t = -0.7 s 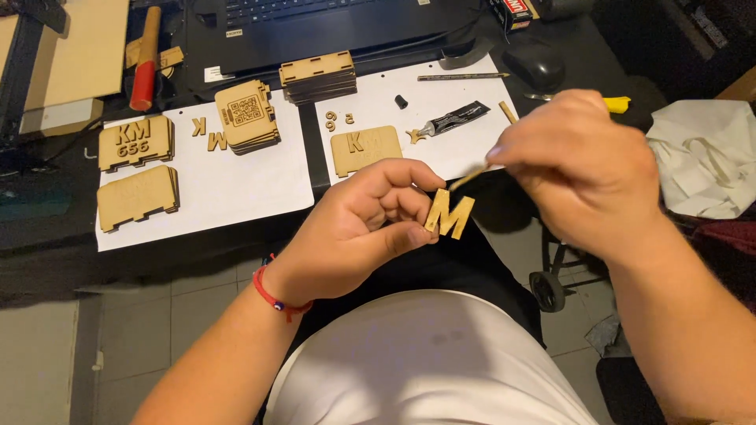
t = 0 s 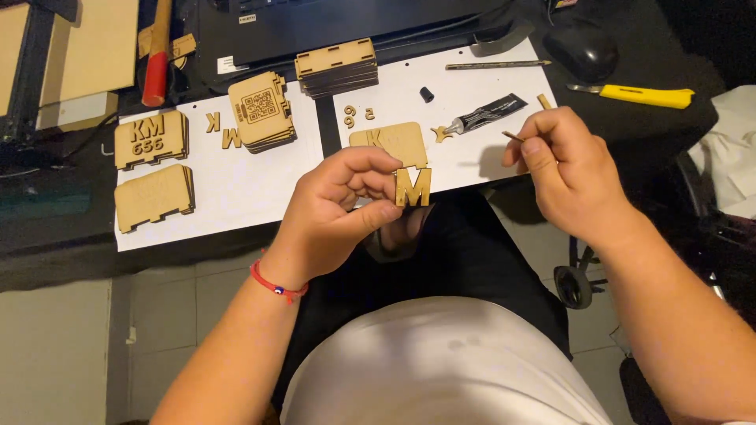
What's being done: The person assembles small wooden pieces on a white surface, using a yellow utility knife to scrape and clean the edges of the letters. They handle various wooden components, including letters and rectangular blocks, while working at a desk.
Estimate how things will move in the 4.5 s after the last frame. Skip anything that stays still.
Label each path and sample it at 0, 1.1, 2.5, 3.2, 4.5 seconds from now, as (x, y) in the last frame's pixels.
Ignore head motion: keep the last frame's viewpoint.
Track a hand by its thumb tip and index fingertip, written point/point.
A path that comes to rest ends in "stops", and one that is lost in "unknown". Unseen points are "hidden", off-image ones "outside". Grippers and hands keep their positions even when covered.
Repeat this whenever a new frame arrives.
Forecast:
wooden letter M: (412, 188) (451, 107) (462, 108) stops
thin wooden stick: (520, 141) (476, 155) (491, 155) (498, 158) (521, 137)
left hand: (396, 208)/(394, 169) (451, 139)/(424, 104) (457, 142)/(444, 114) stops
right hand: (529, 142)/(526, 143) (487, 158)/(482, 152) (505, 157)/(496, 156) (511, 162)/(500, 159) (548, 144)/(539, 133)

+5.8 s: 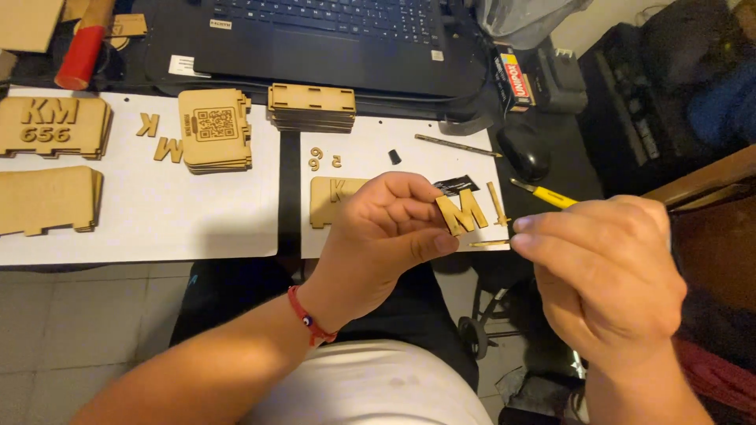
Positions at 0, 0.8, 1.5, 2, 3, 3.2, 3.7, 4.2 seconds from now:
wooden letter M: (461, 213) (467, 216) (468, 226) (471, 226) (465, 232) (463, 231) (338, 190) (342, 199)
thin wooden stick: (499, 241) (498, 229) (518, 201) (493, 232) (481, 198) (490, 195) (553, 164) (428, 218)
left hand: (452, 246)/(436, 201) (458, 250)/(444, 208) (455, 257)/(446, 216) (456, 256)/(452, 214) (451, 262)/(452, 222) (448, 263)/(446, 218) (336, 215)/(322, 176) (336, 218)/(344, 186)
right hand: (540, 250)/(520, 245) (537, 224)/(518, 235) (555, 183)/(540, 195) (526, 212)/(513, 241) (517, 173)/(496, 202) (529, 176)/(505, 197) (569, 169)/(581, 168) (444, 221)/(439, 220)

